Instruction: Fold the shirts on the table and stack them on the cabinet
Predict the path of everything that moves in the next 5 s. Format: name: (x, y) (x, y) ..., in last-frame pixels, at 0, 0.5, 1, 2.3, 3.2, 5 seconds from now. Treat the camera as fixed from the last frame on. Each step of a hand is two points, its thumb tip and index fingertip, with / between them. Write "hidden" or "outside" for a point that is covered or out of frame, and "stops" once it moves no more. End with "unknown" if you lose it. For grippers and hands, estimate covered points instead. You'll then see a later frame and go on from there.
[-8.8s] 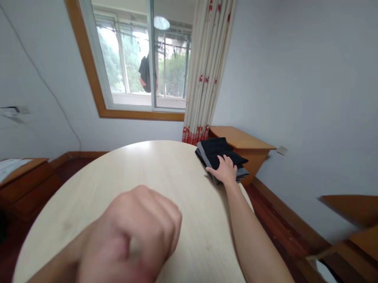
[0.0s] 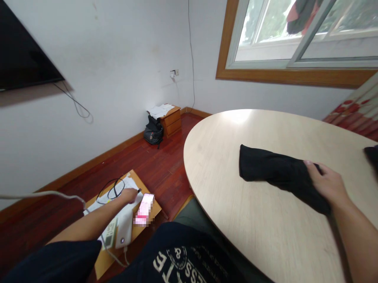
black shirt: (282, 173) (304, 173) (297, 168) (280, 146) (272, 167) hidden
left hand: (144, 196)/(140, 194) (266, 163)/(257, 160) (312, 186)/(297, 162) (261, 144)/(256, 151) (253, 154)/(253, 154) unknown
right hand: (303, 159)/(299, 165) (305, 160)/(296, 164) (302, 162)/(294, 165) (298, 162)/(291, 160) (281, 172)/(282, 175) (266, 180)/(256, 166)

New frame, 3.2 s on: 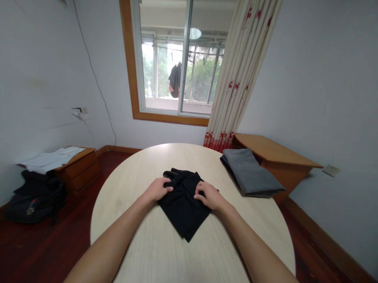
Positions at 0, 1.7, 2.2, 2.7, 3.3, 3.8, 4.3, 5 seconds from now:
black shirt: (185, 201) hidden (147, 172) (141, 173) (132, 175) stops
gray printed T-shirt: (251, 173) (251, 173) (251, 173) (256, 171) (240, 169) (201, 198) (204, 197) (189, 188)
right hand: (195, 196)/(196, 198) (186, 216)/(177, 202) (224, 172)/(222, 173) (242, 183)/(247, 175) (218, 176)/(214, 175) (212, 178)/(209, 175) unknown

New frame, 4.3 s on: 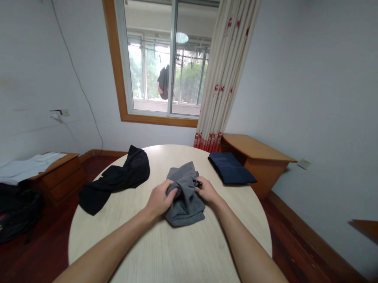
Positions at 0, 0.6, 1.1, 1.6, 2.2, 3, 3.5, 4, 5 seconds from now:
gray printed T-shirt: (185, 195) (173, 188) (175, 209) (175, 218) (175, 222) (178, 218) (149, 212) (174, 218) (174, 179)
left hand: (174, 188)/(175, 189) (161, 186)/(160, 173) (158, 177)/(156, 183) (158, 176)/(157, 178) (155, 229)/(172, 212) (163, 191)/(161, 192) unknown

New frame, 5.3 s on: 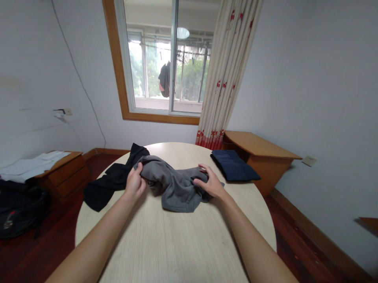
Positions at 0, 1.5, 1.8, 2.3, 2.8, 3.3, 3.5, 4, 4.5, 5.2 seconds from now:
gray printed T-shirt: (175, 185) (209, 192) (169, 180) (167, 192) (151, 119) (137, 147) (132, 158) stops
navy blue shirt: (234, 166) (234, 166) (234, 166) (234, 166) (234, 166) (234, 166) (234, 166) (226, 166) (173, 185) (176, 185)
left hand: (143, 161)/(144, 160) (184, 193)/(185, 186) (142, 158)/(152, 157) (172, 195)/(168, 167) (151, 126)/(142, 114) unknown

